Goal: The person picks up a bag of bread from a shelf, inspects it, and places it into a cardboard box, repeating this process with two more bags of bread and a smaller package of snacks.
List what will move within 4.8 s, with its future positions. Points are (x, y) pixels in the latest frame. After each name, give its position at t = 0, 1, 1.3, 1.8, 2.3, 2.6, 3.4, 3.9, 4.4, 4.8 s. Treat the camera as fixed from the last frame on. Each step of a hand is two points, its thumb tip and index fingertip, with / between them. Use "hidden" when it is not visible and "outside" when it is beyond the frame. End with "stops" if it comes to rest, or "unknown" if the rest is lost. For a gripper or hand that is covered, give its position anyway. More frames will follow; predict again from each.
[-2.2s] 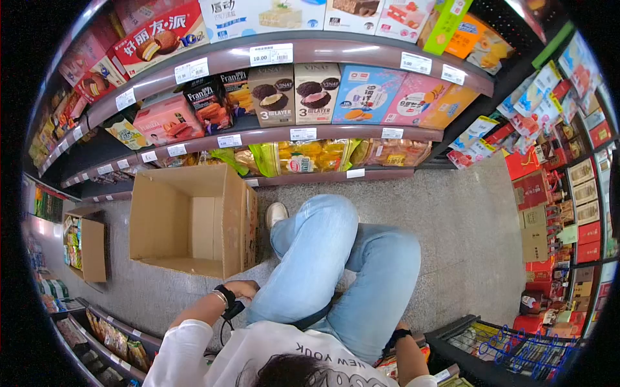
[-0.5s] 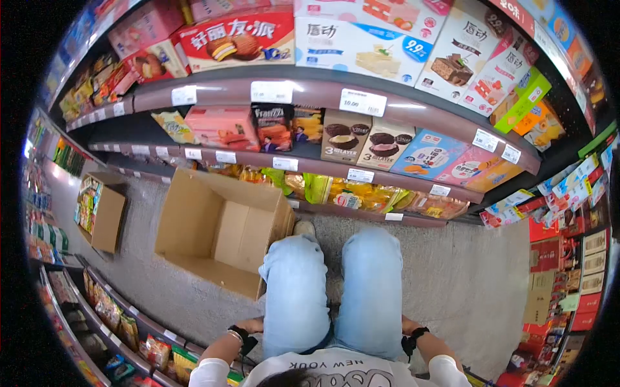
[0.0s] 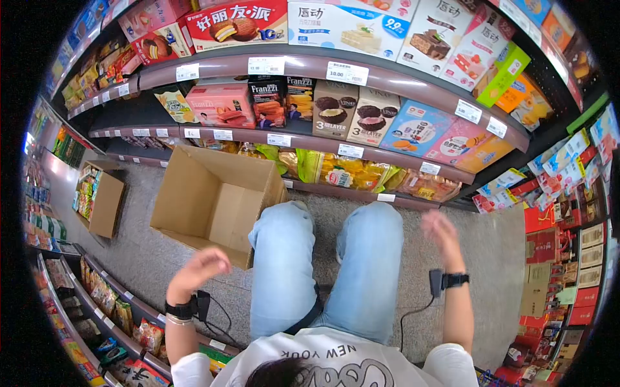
yellow bread bag with green ends: (347, 172) (352, 170) (355, 169) (349, 178) (357, 178) (359, 180) (357, 188) (394, 175) (390, 180) (384, 186)
left hand: (225, 265)/(227, 266) (319, 155)/(302, 152) (327, 156)/(308, 149) (327, 180)/(312, 172) (327, 180)/(316, 169) (326, 161)/(322, 158) (360, 161)/(357, 149) (332, 181)/(309, 175) (337, 206)/(345, 200) (311, 197)/(326, 190)
right hand: (436, 222)/(431, 214) (387, 175)/(398, 170) (384, 176)/(392, 168) (374, 193)/(387, 183) (384, 188)/(399, 175) (390, 195)/(401, 177) (364, 207)/(379, 182) (406, 199)/(417, 186) (400, 205)/(410, 192) (392, 223)/(401, 204)

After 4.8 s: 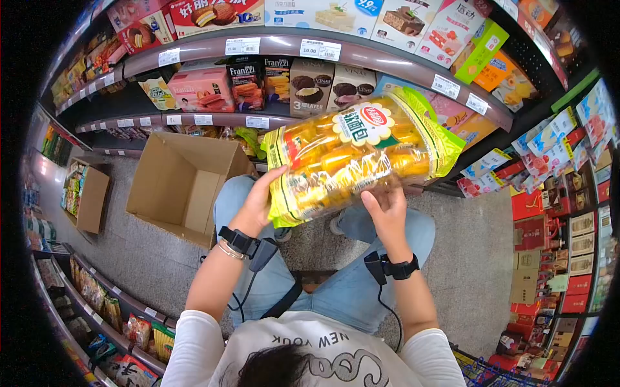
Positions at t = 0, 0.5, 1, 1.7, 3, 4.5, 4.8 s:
yellow bread bag with green ends: (356, 155) (352, 165) (284, 139) (198, 177) (231, 238) (224, 217) (224, 217)
left hand: (283, 168)/(299, 163) (278, 167)/(295, 163) (184, 179)/(203, 165) (146, 217)/(166, 208) (190, 200)/(202, 203) (301, 131)/(298, 128) (299, 131)/(295, 131)
right hand: (365, 192)/(375, 173) (374, 189)/(374, 182) (346, 155)/(358, 139) (205, 161)/(188, 146) (208, 222)/(205, 217) (356, 142)/(362, 139) (355, 144)/(361, 141)

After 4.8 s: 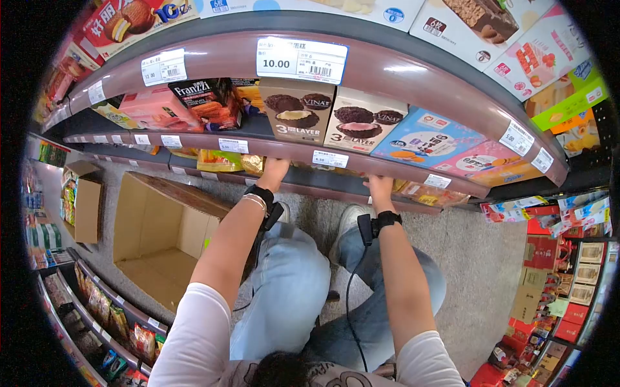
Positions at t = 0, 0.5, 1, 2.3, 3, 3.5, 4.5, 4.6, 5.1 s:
yellow bread bag with green ends: (327, 169) (325, 183) (325, 207) outside outside outside outside outside outside
left hand: (292, 152)/(287, 148) (292, 178)/(277, 167) (286, 213)/(278, 180) (151, 291)/(124, 227) (147, 296)/(131, 239) (143, 298)/(129, 242) (150, 320)/(112, 244) (156, 338)/(113, 239) (121, 311)/(92, 262)
right hand: (366, 169)/(374, 162) (367, 197)/(381, 183) (376, 212)/(391, 198) (411, 354)/(434, 300) (415, 322)/(413, 293) (411, 328)/(423, 298) outside/(450, 312) outside/(441, 324) (318, 368)/(350, 328)

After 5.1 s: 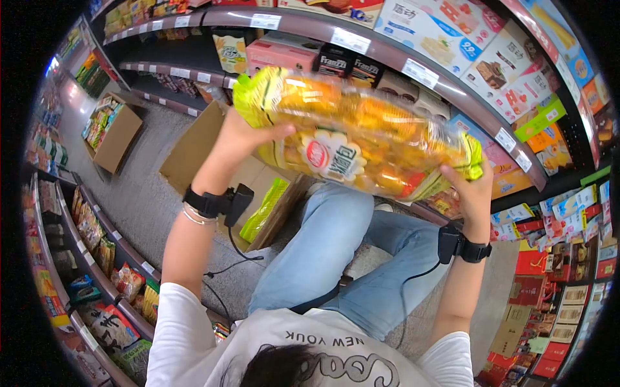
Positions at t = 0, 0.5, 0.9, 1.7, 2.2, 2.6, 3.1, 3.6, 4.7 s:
yellow bread bag with green ends: (356, 134) (219, 121) (217, 167) (233, 192) (252, 205) (252, 203) (256, 188) stops
left hand: (292, 129)/(285, 90) (178, 109)/(164, 87) (217, 157)/(202, 134) (227, 187)/(220, 188) (258, 191)/(256, 194) (266, 184)/(260, 188) (258, 160)/(259, 163) (325, 130)/(329, 125) (346, 140)/(322, 133)
right hand: (442, 168)/(456, 142) (285, 130)/(296, 118) (245, 163)/(246, 129) (257, 174)/(246, 162) (271, 178)/(265, 177) (268, 182)/(268, 177) (257, 159)/(260, 155) (339, 138)/(336, 134) (394, 155)/(388, 155)

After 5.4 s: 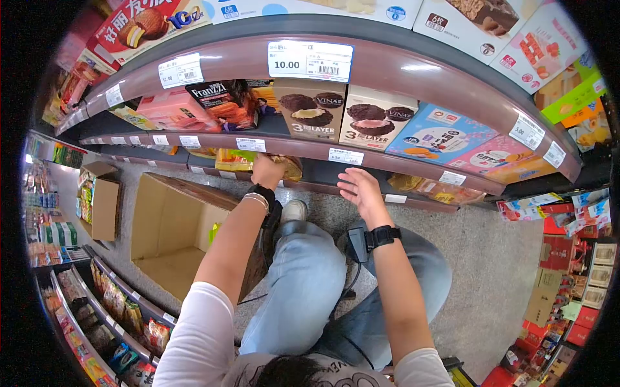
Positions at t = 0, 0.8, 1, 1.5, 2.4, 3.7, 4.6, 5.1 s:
gold bag of small bread rolls: (288, 167) (281, 166) (281, 166) (288, 168) (287, 169) (287, 182) (302, 189) (280, 208)
left hand: (285, 163)/(265, 156) (245, 154)/(235, 146) (257, 153)/(241, 152) (289, 162)/(273, 163) (283, 169)/(268, 171) (284, 187)/(278, 190) (302, 197)/(306, 197) (244, 177)/(256, 174)
right hand: (352, 170)/(347, 170) (352, 171)/(347, 170) (353, 172)/(348, 171) (355, 171)/(351, 170) (357, 173)/(352, 172) (348, 176)/(344, 177) (314, 202)/(319, 177) (305, 221)/(314, 202)

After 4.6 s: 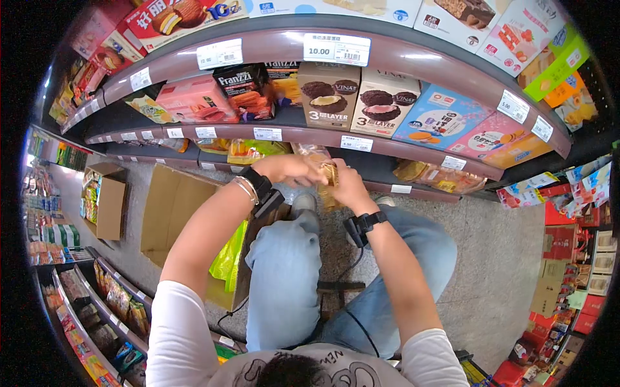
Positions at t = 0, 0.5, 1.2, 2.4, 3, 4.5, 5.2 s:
gold bag of small bread rolls: (318, 172) (297, 190) (302, 185) (311, 186) (310, 211) (248, 261) (179, 250)
left hand: (320, 177)/(322, 179) (269, 154)/(279, 154) (289, 150)/(278, 151) (284, 157)/(282, 161) (245, 165)/(235, 175) (188, 271)/(186, 256) (141, 280)/(138, 254)
right hand: (329, 184)/(333, 161) (319, 205)/(326, 189) (326, 195)/(335, 198) (344, 195)/(341, 198) (374, 217)/(371, 223) (338, 294)/(358, 280) (300, 292)/(319, 275)

